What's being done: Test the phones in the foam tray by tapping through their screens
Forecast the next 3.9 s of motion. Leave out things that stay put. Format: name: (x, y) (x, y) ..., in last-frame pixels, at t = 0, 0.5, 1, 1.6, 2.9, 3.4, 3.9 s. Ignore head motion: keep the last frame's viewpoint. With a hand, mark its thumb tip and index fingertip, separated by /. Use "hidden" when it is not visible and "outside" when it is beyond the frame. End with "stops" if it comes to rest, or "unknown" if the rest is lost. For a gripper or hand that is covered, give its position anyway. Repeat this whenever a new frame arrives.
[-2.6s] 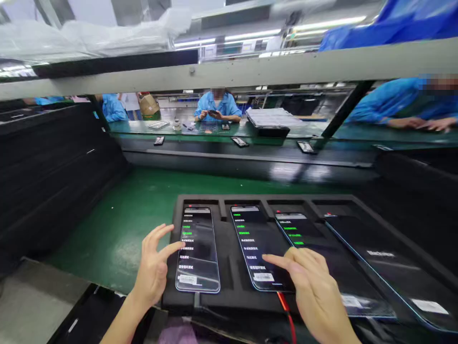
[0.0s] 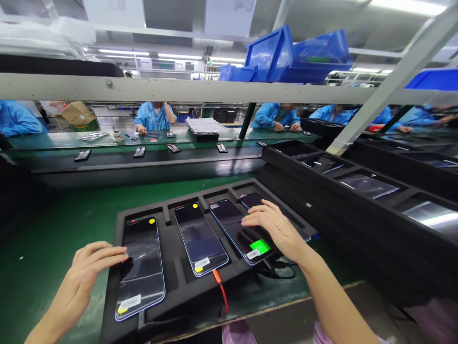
left hand: (99, 275)/(126, 261) (103, 263)/(128, 255) (85, 282)/(116, 280) (105, 264)/(128, 254) unknown
right hand: (257, 219)/(241, 231) (223, 232)/(212, 247) (211, 237)/(204, 250) (211, 229)/(207, 227) (302, 205)/(283, 227) (250, 213)/(242, 215) (232, 231)/(219, 244)

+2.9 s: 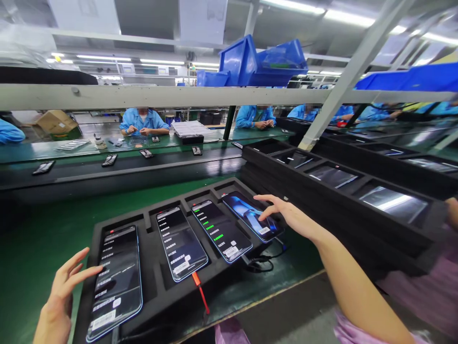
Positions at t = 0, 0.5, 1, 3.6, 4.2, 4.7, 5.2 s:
right hand: (272, 200)/(258, 222) (227, 212)/(223, 214) (207, 231)/(197, 245) (224, 262)/(204, 259) (190, 264)/(181, 257) (201, 250)/(189, 247) (240, 234)/(226, 242)

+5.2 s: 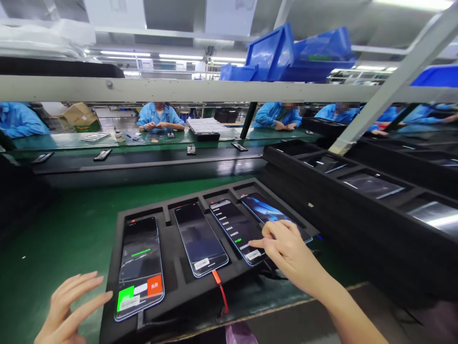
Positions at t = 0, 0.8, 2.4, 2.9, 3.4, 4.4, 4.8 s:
black foam tray stack with phones: (206, 250) (206, 250) (187, 214) stops
black pen with blue cap: hidden hidden (314, 246) (319, 244) (300, 226) (226, 278) (216, 265)
yellow label sheet: hidden hidden (280, 200) (280, 200) (277, 206) (205, 280) (201, 286)
right hand: (266, 238)/(248, 244) (249, 238)/(230, 241) (238, 235)/(255, 214) (297, 234)/(305, 230) (273, 215)/(278, 215) (225, 263)/(216, 252) (198, 265)/(200, 275)

